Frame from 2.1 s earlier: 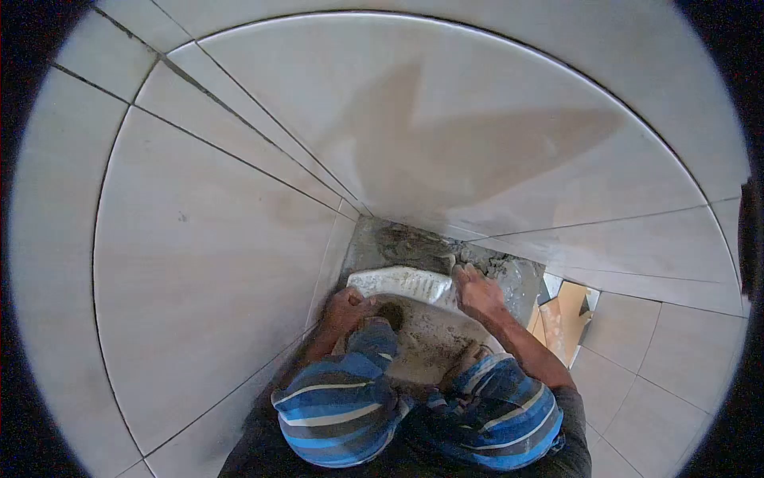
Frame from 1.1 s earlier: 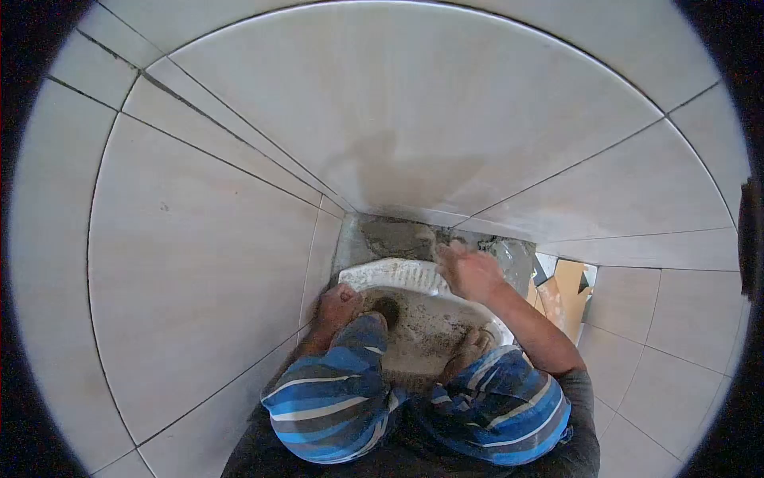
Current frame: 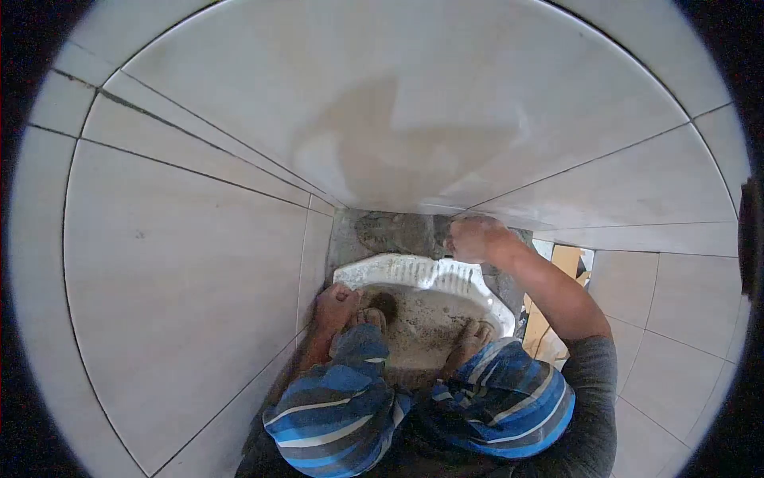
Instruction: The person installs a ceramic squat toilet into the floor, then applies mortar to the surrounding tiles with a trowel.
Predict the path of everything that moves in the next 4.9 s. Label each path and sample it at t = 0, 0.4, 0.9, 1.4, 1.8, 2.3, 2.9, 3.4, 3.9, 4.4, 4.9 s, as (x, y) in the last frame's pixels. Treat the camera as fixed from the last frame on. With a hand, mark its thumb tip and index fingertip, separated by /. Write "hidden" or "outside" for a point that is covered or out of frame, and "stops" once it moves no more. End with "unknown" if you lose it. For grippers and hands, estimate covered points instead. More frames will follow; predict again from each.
square-bladed metal trowel: (427, 234) (447, 239) (406, 240) (405, 233) (454, 237) (482, 243) (422, 234) (474, 238) (511, 250) (525, 255) (532, 261)
left hand: (359, 295)/(348, 298) (360, 296)/(348, 301) (358, 293)/(347, 295) (359, 294)/(348, 297) (356, 293)/(347, 299) (355, 296)/(345, 301) (354, 296)/(345, 300) (359, 296)/(349, 300) (353, 291)/(345, 298) (355, 292)/(348, 300) (345, 288)/(338, 298)
right hand: (460, 248)/(463, 243) (474, 252)/(482, 251) (434, 255)/(440, 256) (433, 248)/(437, 243) (476, 250)/(488, 248) (506, 255)/(506, 246) (445, 245)/(448, 243) (501, 253)/(508, 253) (537, 270)/(538, 259) (548, 278)/(551, 273) (550, 282)/(552, 278)

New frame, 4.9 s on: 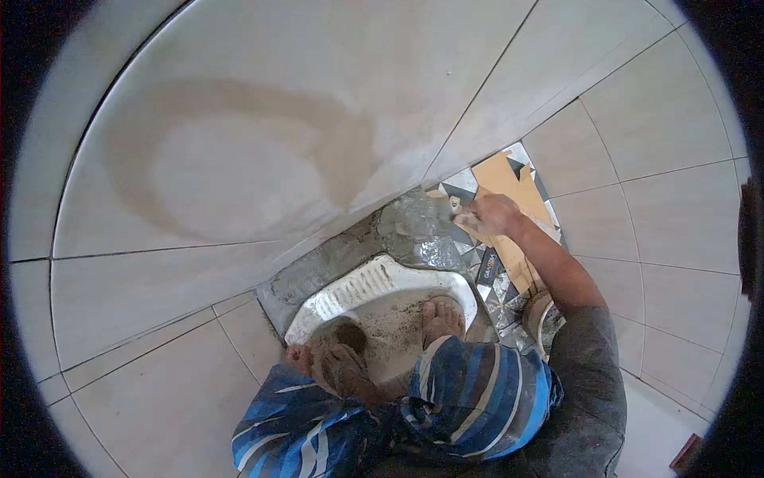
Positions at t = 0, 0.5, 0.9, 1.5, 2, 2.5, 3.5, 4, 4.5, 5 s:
square-bladed metal trowel: (430, 216) (432, 216) (463, 202) (515, 246) (561, 330) (556, 317) (568, 329) (430, 253) (378, 243) (369, 238)
left hand: (301, 344)/(303, 355) (304, 346)/(304, 352) (298, 346)/(297, 351) (319, 328)/(317, 333) (344, 324)/(339, 327) (345, 322)/(339, 325) (350, 319)/(343, 321) (314, 363)/(311, 369) (311, 340)/(309, 348) (311, 340)/(311, 350)
right hand: (462, 223)/(467, 214) (464, 221)/(470, 215) (490, 204)/(496, 199) (531, 270)/(537, 270) (566, 356)/(568, 356) (549, 342)/(551, 340) (558, 358)/(559, 357) (453, 290)/(454, 271) (410, 259)/(408, 245) (398, 241)/(410, 228)

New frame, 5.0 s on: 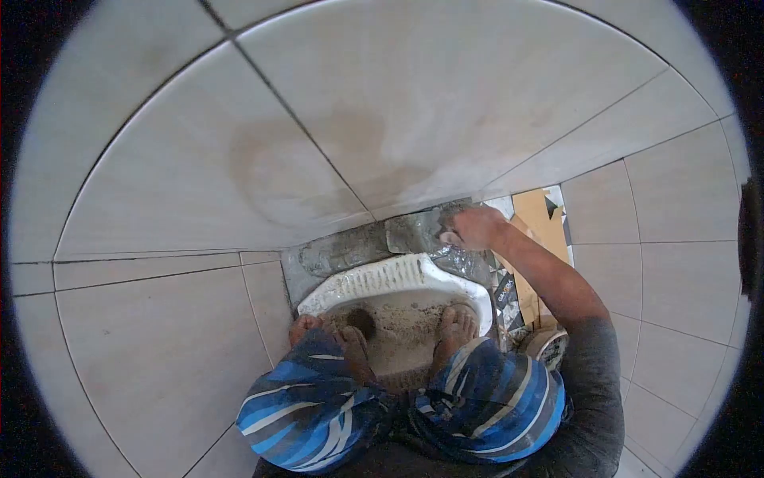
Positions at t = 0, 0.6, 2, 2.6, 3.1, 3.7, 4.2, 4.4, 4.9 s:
square-bladed metal trowel: (420, 231) (478, 219) (492, 216) (463, 232) (463, 250) (469, 229) (492, 262) (491, 266) (509, 261)
left hand: (327, 316)/(322, 326) (323, 319)/(318, 327) (321, 323)/(317, 327) (321, 321)/(319, 326) (317, 323)/(316, 328) (312, 317)/(309, 323) (315, 321)/(310, 331) (318, 321)/(312, 331) (314, 327)/(308, 338)
right hand: (449, 240)/(460, 232) (501, 229)/(510, 222) (515, 224)/(527, 221) (484, 248)/(492, 249) (483, 268)/(494, 267) (493, 241)/(499, 240) (514, 274)/(522, 270) (516, 283)/(524, 279) (533, 281)/(537, 281)

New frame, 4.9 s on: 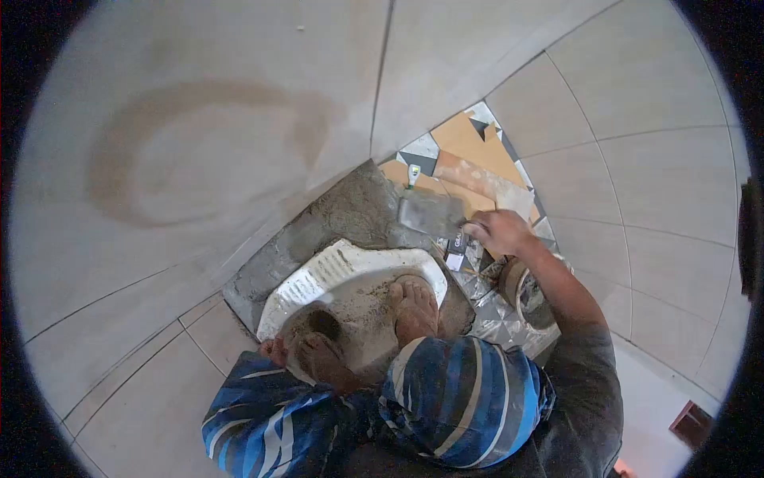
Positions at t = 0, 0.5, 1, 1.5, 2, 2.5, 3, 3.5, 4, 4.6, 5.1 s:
square-bladed metal trowel: (434, 215) (430, 229) (456, 257) (457, 256) (462, 264) (477, 276) (468, 285) (470, 261) (459, 255) (457, 246) (474, 221)
left hand: (283, 345)/(283, 356) (272, 337)/(277, 349) (274, 341)/(277, 351) (269, 344)/(272, 345) (271, 334)/(273, 337) (267, 325)/(269, 329) (274, 336)/(276, 341) (280, 346)/(282, 352) (264, 333)/(270, 346) (267, 335)/(268, 351) (273, 339)/(273, 353)
right hand: (470, 229)/(477, 225) (458, 246)/(472, 244) (478, 287)/(480, 279) (477, 283)/(482, 278) (484, 291)/(489, 292) (491, 302)/(496, 303) (496, 299)/(497, 302) (504, 257)/(499, 244) (498, 244)/(494, 236) (496, 237)/(494, 229) (502, 223)/(504, 216)

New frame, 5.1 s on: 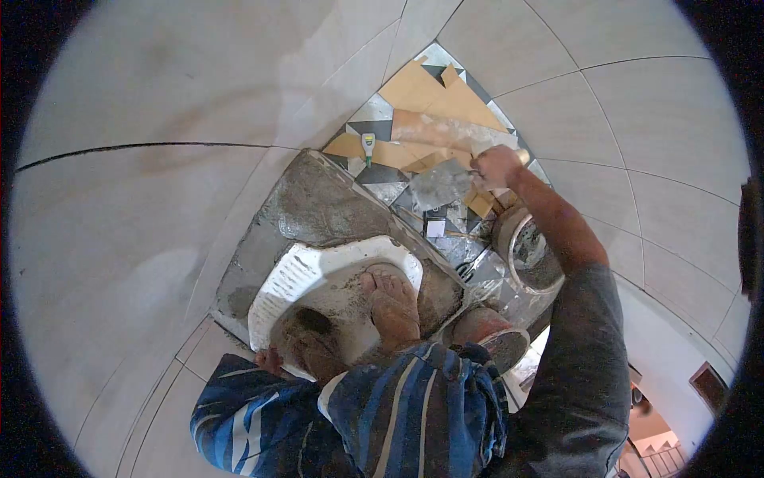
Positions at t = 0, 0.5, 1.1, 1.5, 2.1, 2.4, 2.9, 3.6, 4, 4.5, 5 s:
square-bladed metal trowel: (444, 185) (442, 229) (424, 262) (425, 257) (429, 249) (423, 256) (436, 241) (436, 223) (435, 241) (421, 233) (453, 258)
right hand: (478, 183)/(480, 173) (467, 260)/(466, 261) (454, 283)/(456, 295) (451, 277)/(456, 287) (457, 272)/(458, 272) (452, 271)/(454, 277) (465, 268)/(465, 268) (459, 257)/(471, 259) (462, 268)/(473, 266) (451, 265)/(460, 259) (477, 289)/(486, 288)

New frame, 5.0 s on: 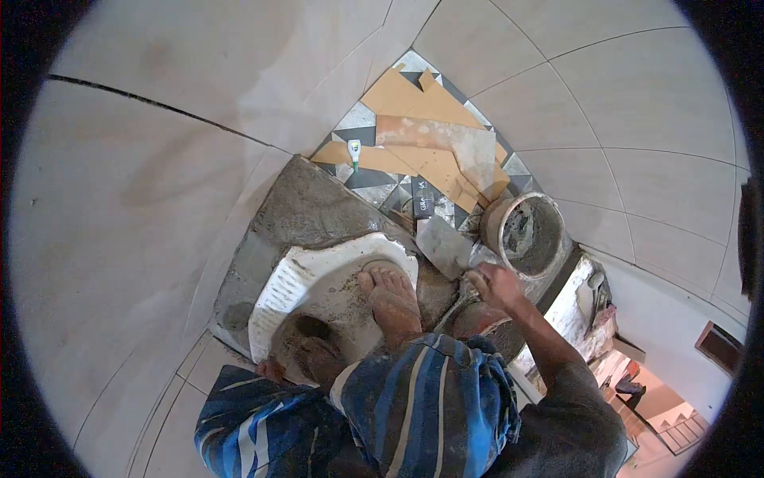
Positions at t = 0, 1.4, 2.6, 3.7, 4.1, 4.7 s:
square-bladed metal trowel: (446, 249) (445, 242) (449, 263) (446, 220) (348, 188) (357, 133)
left hand: (268, 350)/(274, 364) (271, 352)/(277, 355) (275, 346)/(280, 350) (280, 363)/(282, 366) (284, 368)/(287, 370) (256, 366)/(253, 365)
right hand: (473, 275)/(482, 274) (468, 272)/(474, 269) (467, 299)/(477, 300) (474, 255)/(480, 244) (389, 189)/(392, 178) (385, 125)/(398, 117)

